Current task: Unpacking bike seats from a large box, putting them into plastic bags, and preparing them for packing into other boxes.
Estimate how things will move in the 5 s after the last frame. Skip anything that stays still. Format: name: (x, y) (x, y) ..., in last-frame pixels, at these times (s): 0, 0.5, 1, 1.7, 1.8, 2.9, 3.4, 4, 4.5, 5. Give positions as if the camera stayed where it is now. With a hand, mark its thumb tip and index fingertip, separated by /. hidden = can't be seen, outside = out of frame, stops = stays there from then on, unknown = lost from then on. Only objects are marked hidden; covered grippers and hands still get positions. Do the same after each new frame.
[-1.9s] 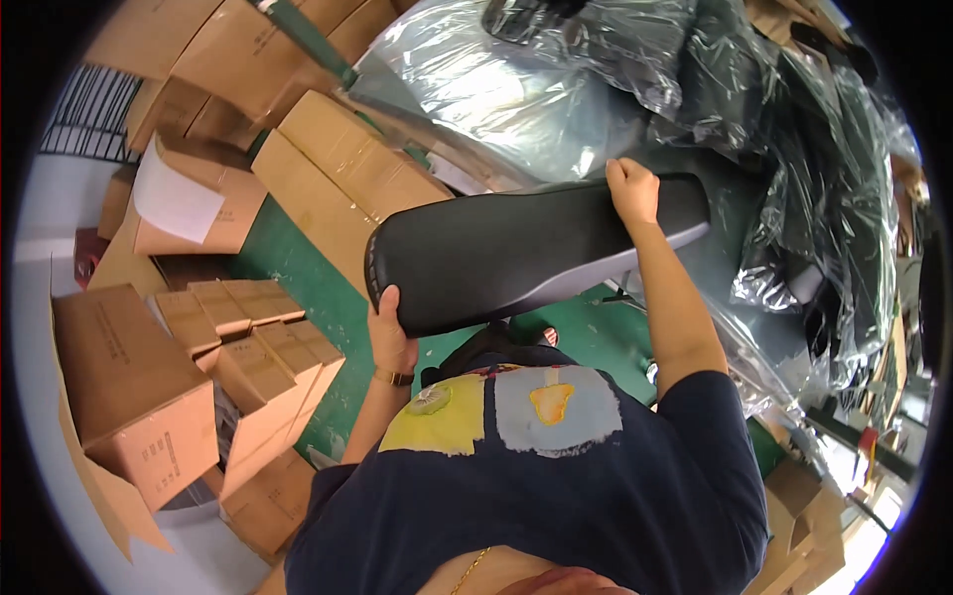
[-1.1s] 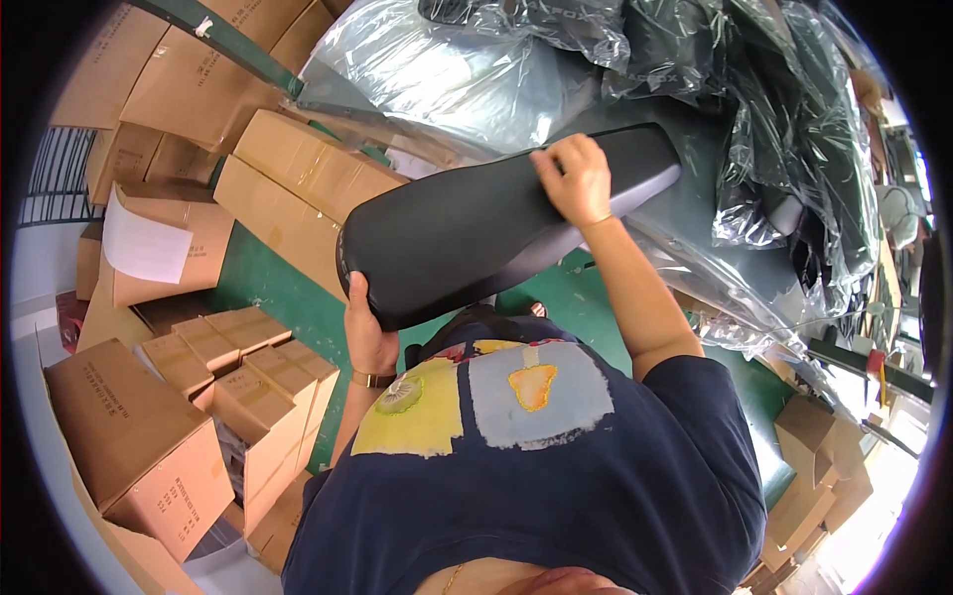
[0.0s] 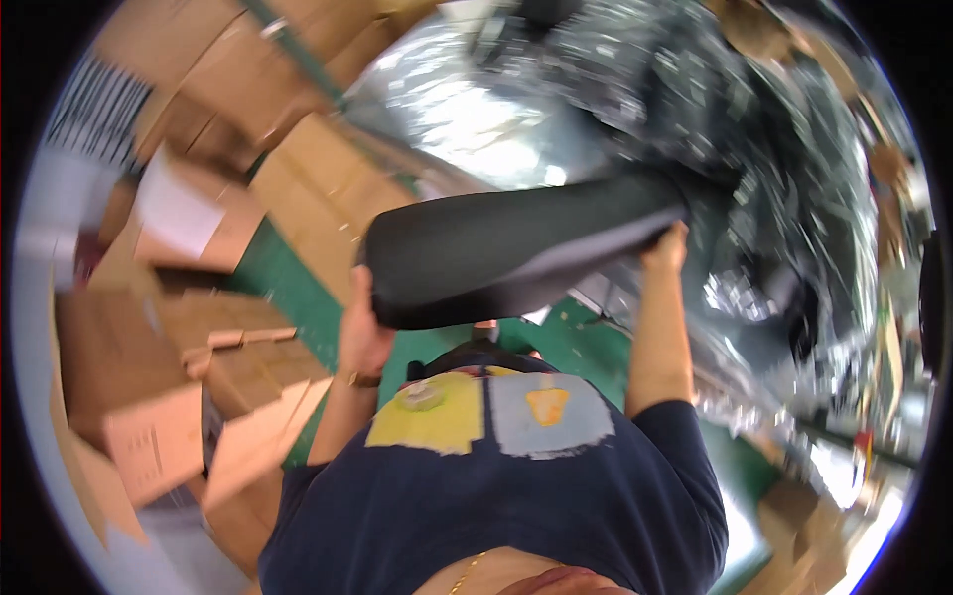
black bike seat: (521, 250) (528, 229) (511, 245) (651, 294) (671, 292) (569, 226) (564, 200) (541, 170) stops
clear plastic bag: (462, 112) (462, 112) (462, 112) (462, 112) (475, 102) (443, 96) (337, 89) (414, 102) (440, 111) (373, 85)
left hand: (358, 268)/(390, 254) (382, 270)/(402, 249) (353, 252)/(380, 246) (547, 191)/(534, 184) (563, 188)/(548, 179) (401, 103)/(408, 115) (235, 112)/(243, 101) (427, 144)/(432, 145) (395, 189)/(391, 195) (270, 127)/(283, 105)
right hand: (681, 220)/(662, 217) (680, 230)/(675, 223) (608, 244)/(581, 200) (664, 388)/(671, 384) (680, 390)/(682, 388) (638, 262)/(635, 262) (620, 206)/(625, 209) (465, 146)/(469, 128) (457, 70)/(459, 77) outside

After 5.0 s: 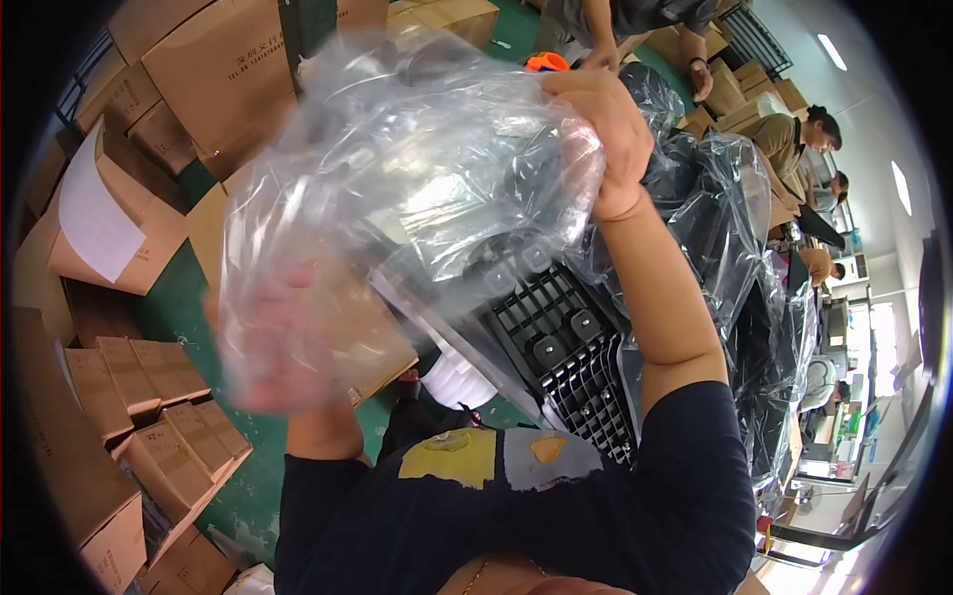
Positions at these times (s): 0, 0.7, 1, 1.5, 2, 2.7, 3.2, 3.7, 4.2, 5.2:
black bike seat: (558, 342) (545, 324) (499, 291) (486, 308) (496, 277) (487, 280) (472, 284) (476, 268) (464, 267) (452, 268)
clear plastic bag: (410, 201) (453, 173) (445, 150) (453, 181) (452, 176) (477, 221) (484, 212) (490, 256) (467, 259) (462, 261)
left hand: (294, 301)/(317, 260) (463, 276)/(454, 267) (426, 239)/(418, 228) (426, 267)/(402, 240) (403, 241)/(389, 218) (477, 338)/(488, 322) (529, 299)/(542, 284) (564, 419)/(579, 403) (677, 583)/(723, 567) unknown
right hand: (530, 129)/(532, 117) (531, 218)/(545, 219) (517, 165)/(530, 179) (543, 280)/(550, 255) (535, 231)/(554, 209) (558, 356)/(554, 359) (528, 423)/(523, 421) (528, 411)/(519, 402) (519, 400)/(515, 398) (504, 411)/(505, 407)

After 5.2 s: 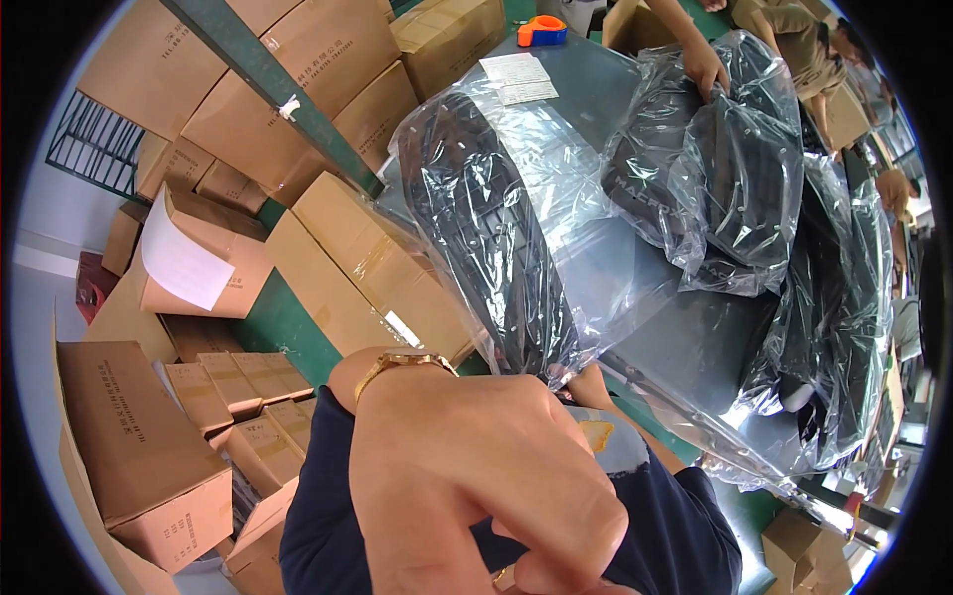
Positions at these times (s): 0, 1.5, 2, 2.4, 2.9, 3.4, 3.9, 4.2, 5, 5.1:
black bike seat: (488, 238) (587, 204) (577, 106) stops
clear plastic bag: (499, 231) (587, 204) (578, 115) stops
long cardboard box of seats: (365, 280) (365, 280) (365, 280) (361, 289) (366, 295) (359, 314) (366, 308) (356, 313) (361, 336) (365, 330)
left hand: outside (502, 290)/(497, 277) (513, 291)/(512, 279) (433, 334)/(427, 330) (379, 362)/(377, 362) (373, 366)/(359, 391) (351, 377)/(354, 373) (344, 395)/(348, 392) (333, 407)/(330, 412) (335, 401)/(332, 406)
right hand: (554, 367)/(559, 365) (607, 327)/(587, 323) (636, 195)/(616, 170) (566, 293)/(572, 284) (572, 291)/(580, 288) (476, 346)/(466, 329) (407, 329)/(397, 292) (385, 315)/(376, 285) (414, 318)/(405, 299) (427, 310)/(419, 295)

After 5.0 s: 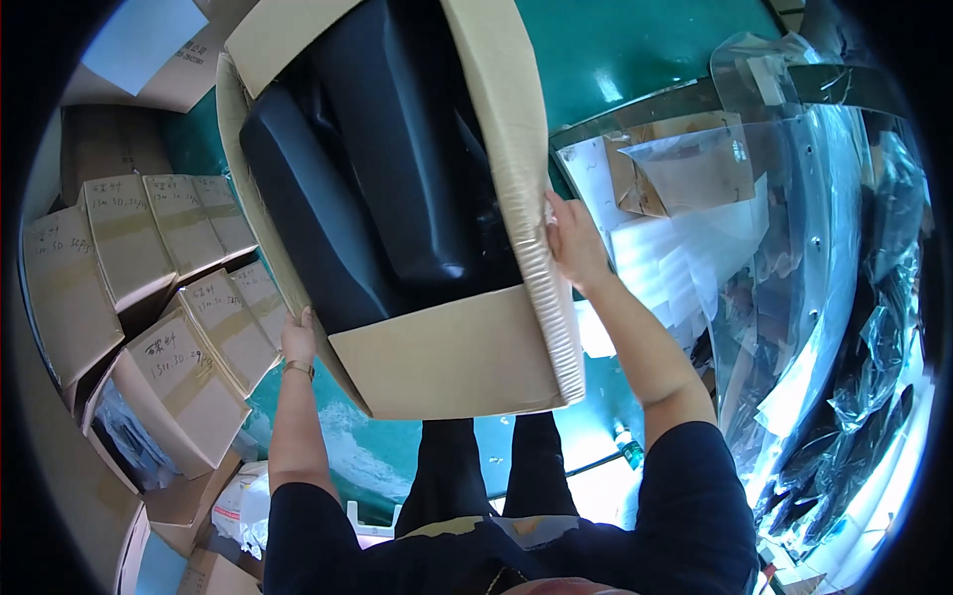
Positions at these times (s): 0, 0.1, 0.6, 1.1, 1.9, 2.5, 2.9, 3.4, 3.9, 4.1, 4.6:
long cardboard box of seats: (402, 201) (419, 194) (494, 167) (520, 222) (487, 177) stops
black bike seat: (399, 149) (399, 149) (399, 149) (399, 149) (607, 113) (553, 235) (618, 431) (746, 480) (766, 473) (779, 476) (783, 451)
clear plastic bag: (819, 283) (819, 283) (819, 283) (819, 283) (819, 283) (819, 283) (819, 283) (819, 283) (819, 283) (819, 283) (842, 260)
left hand: (305, 309)/(293, 312) (316, 305)/(302, 306) (409, 262)/(381, 264) (521, 270)/(512, 258) (576, 208)/(567, 218) (483, 410)/(469, 346) (530, 340)/(549, 343) (736, 493)/(743, 458) (775, 398)/(776, 388) (786, 391)/(786, 381) (826, 325)/(816, 341)
right hand: (553, 232)/(551, 191) (576, 228)/(569, 196) (569, 271)/(571, 248) (610, 437)/(613, 428) (655, 280)/(609, 265) (567, 360)/(609, 305) (618, 504)/(638, 486) (745, 515)/(757, 477) (748, 525)/(748, 498) (758, 532)/(764, 501) (773, 508)/(770, 480)

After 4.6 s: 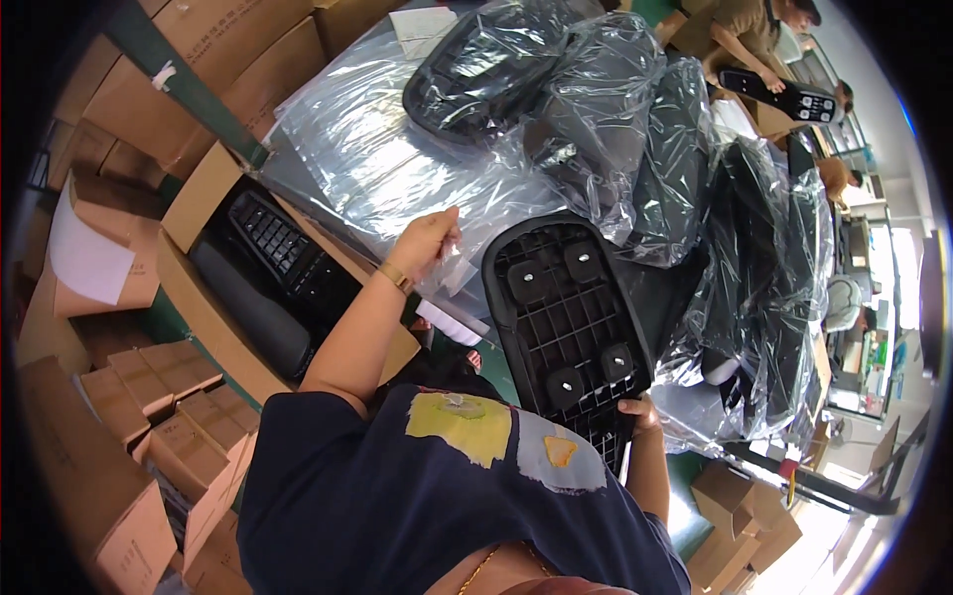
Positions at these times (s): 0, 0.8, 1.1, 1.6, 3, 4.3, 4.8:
black bike seat: (570, 339) (518, 283) (525, 277) (525, 277) (525, 277) (554, 264) (538, 254)
clear plastic bag: (402, 164) (267, 171) (361, 201) (337, 219) (358, 171) (548, 126) (548, 203)
left hand: (449, 211)/(454, 230) (157, 249)/(175, 256) (436, 300)/(422, 292) (398, 331)/(380, 323) (406, 208)/(399, 218) (512, 169)/(509, 159) (494, 280)/(503, 245)
right hand: (623, 406)/(609, 376) (574, 290)/(570, 275) (524, 267)/(532, 193) (411, 299)/(359, 276) (494, 162)/(506, 160) (643, 165)/(637, 166) (589, 346)/(597, 324)

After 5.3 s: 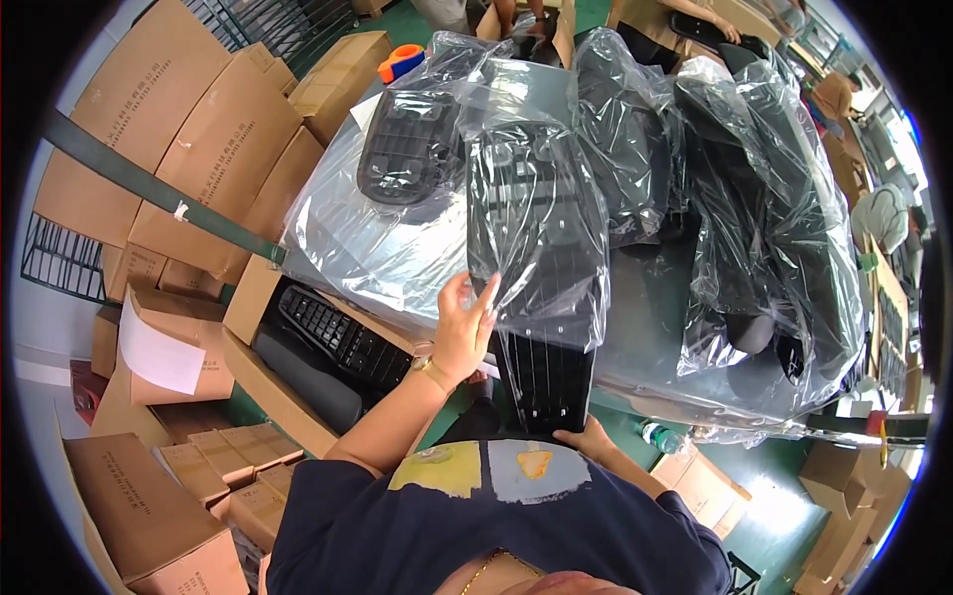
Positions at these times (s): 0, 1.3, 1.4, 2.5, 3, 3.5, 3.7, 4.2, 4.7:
black bike seat: (536, 275) (417, 82) (431, 82) (449, 106) stops
clear plastic bag: (533, 223) (436, 83) (448, 87) (457, 104) stops
black bike seat: (345, 335) (345, 335) (345, 335) (345, 335) (303, 336) (235, 402) (236, 448) (297, 512) (371, 561)
left hand: (489, 308)/(497, 277) (455, 201)/(458, 190) (448, 224)/(455, 208) (365, 357)/(349, 368) (355, 362)/(348, 368) (305, 427)/(300, 418) (300, 447)/(292, 436) (322, 412)/(319, 398) (258, 414)/(256, 399)
right hand: (555, 435)/(565, 419) (397, 125)/(376, 114) (400, 116)/(380, 105) (401, 264)/(403, 260) (397, 265)/(399, 262) (385, 279)/(383, 269) (397, 386)/(367, 342) (459, 397)/(433, 358) (456, 459)/(435, 434)

